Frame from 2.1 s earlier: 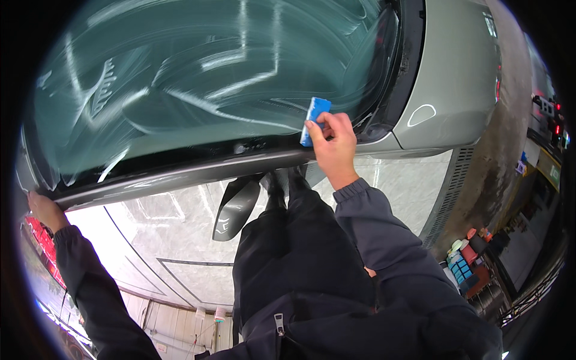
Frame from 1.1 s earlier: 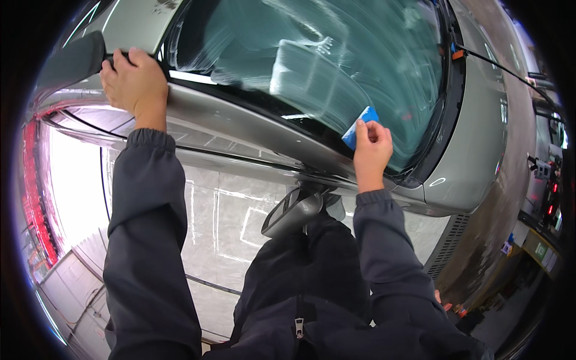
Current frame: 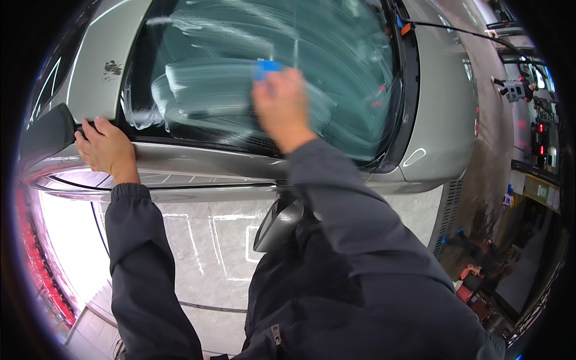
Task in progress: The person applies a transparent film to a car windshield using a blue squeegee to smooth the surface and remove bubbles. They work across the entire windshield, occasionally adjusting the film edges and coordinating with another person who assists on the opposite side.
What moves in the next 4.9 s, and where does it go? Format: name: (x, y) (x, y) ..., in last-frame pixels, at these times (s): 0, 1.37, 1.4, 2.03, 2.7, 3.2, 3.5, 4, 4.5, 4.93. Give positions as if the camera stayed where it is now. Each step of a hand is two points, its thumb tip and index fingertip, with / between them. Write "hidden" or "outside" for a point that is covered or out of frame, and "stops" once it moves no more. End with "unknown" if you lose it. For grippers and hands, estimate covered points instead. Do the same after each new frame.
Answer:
blue rectangular sponge applicator: (268, 79) (295, 102) (268, 103) (134, 105) (318, 84) (365, 96) (182, 32) (341, 81) (355, 64) (150, 29)
left hand: (97, 117)/(83, 119) (94, 124)/(86, 123) (96, 123)/(86, 122) (104, 120)/(92, 117) (87, 128)/(79, 124) (81, 130)/(75, 126) (91, 123)/(80, 122) (76, 137)/(71, 131) (77, 137)/(71, 132) (89, 131)/(79, 127)
right hand: (263, 94)/(270, 92) (287, 106)/(294, 106) (267, 113)/(274, 111) (141, 109)/(143, 105) (311, 86)/(314, 91) (360, 96)/(364, 99) (179, 45)/(185, 38) (335, 83)/(340, 83) (350, 69)/(354, 68) (159, 41)/(164, 32)

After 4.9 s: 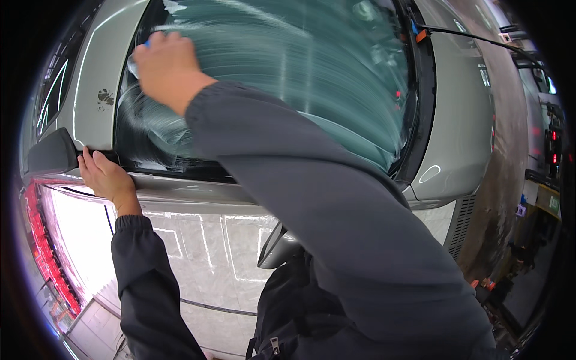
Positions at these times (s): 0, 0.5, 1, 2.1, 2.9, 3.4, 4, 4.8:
blue rectangular sponge applicator: (144, 52) (399, 106) (222, 1) outside (401, 95) (160, 36) (187, 118) (316, 105)
left hand: (94, 153)/(85, 147) (84, 160)/(76, 153) (97, 160)/(86, 154) (98, 164)/(87, 155) (95, 166)/(86, 159) (101, 158)/(90, 150) (104, 157)/(91, 150) (107, 152)/(94, 145)
right hand: (153, 65)/(159, 54) (397, 103)/(397, 106) (218, 16)/(224, 10) outside (398, 90)/(399, 94) (173, 45)/(172, 42) (198, 132)/(202, 122) (359, 156)/(357, 137)

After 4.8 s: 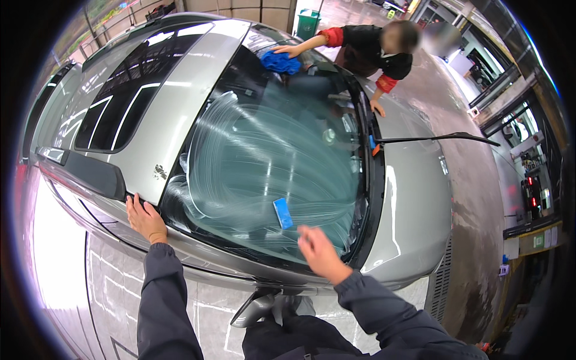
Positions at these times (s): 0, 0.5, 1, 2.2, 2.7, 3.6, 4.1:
blue rectangular sponge applicator: (283, 213) (283, 213) (283, 213) (283, 213) (283, 213) (225, 98) hidden
left hand: (144, 203)/(134, 193) (155, 240)/(153, 236) (227, 309)/(226, 311) (151, 207)/(154, 200) (160, 156)/(158, 146) (160, 161)/(160, 149) (159, 162)/(159, 150)
right hand: (302, 243)/(302, 232) (370, 345)/(370, 344) (346, 328)/(345, 327) (349, 334)/(351, 335) (293, 216)/(297, 210) (216, 103)/(225, 103) (268, 94)/(272, 96)

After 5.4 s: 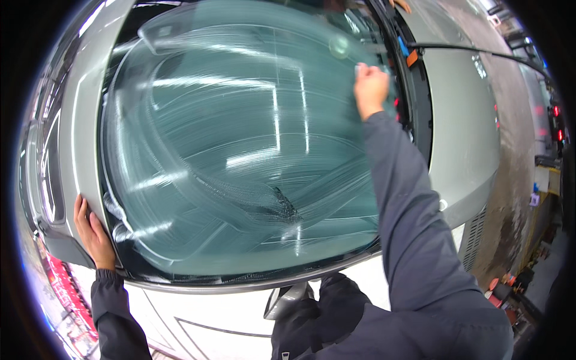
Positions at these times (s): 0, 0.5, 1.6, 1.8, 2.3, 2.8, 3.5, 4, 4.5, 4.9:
blue rectangular sponge applicator: (360, 72) (319, 107) hidden hidden hidden hidden hidden hidden hidden hidden
left hand: (89, 214)/(82, 198) (93, 209)/(88, 194) (97, 208)/(89, 197) (98, 209)/(89, 198) (98, 208)/(89, 197) (97, 209)/(88, 198) (98, 205)/(89, 196) stops
right hand: (360, 67)/(365, 77) (391, 89)/(389, 94) (300, 91)/(320, 72) (305, 103)/(323, 86) (309, 101)/(323, 90) (312, 100)/(328, 88) (316, 96)/(330, 86) (316, 96)/(328, 87) (316, 97)/(328, 88) (322, 99)/(335, 91)

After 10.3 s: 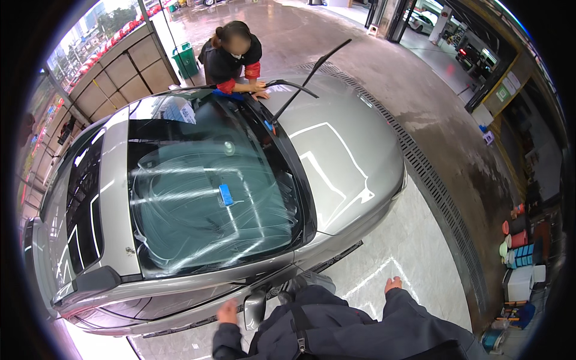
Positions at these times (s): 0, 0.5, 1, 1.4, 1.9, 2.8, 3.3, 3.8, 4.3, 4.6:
long black windshield wiper: (313, 72) (313, 72) (313, 72) (313, 72) (314, 74) (313, 84) (314, 95) (314, 88) (310, 79) (308, 78)
left hand: (232, 301)/(232, 297) (215, 316)/(215, 312) (171, 291)/(175, 297) (173, 288)/(181, 295) (176, 290)/(182, 297) (176, 291)/(181, 299) (178, 288)/(184, 299) (178, 289)/(184, 298) (178, 291)/(182, 299) (182, 291)/(186, 297)
right hand: (388, 278)/(395, 275) (370, 178)/(373, 172) (347, 71)/(352, 62) (348, 55)/(354, 45) (353, 48)/(354, 38) (357, 69)/(356, 70) (361, 94)/(361, 93) (357, 76)/(357, 75) (352, 52)/(355, 47) (345, 87)/(353, 78)

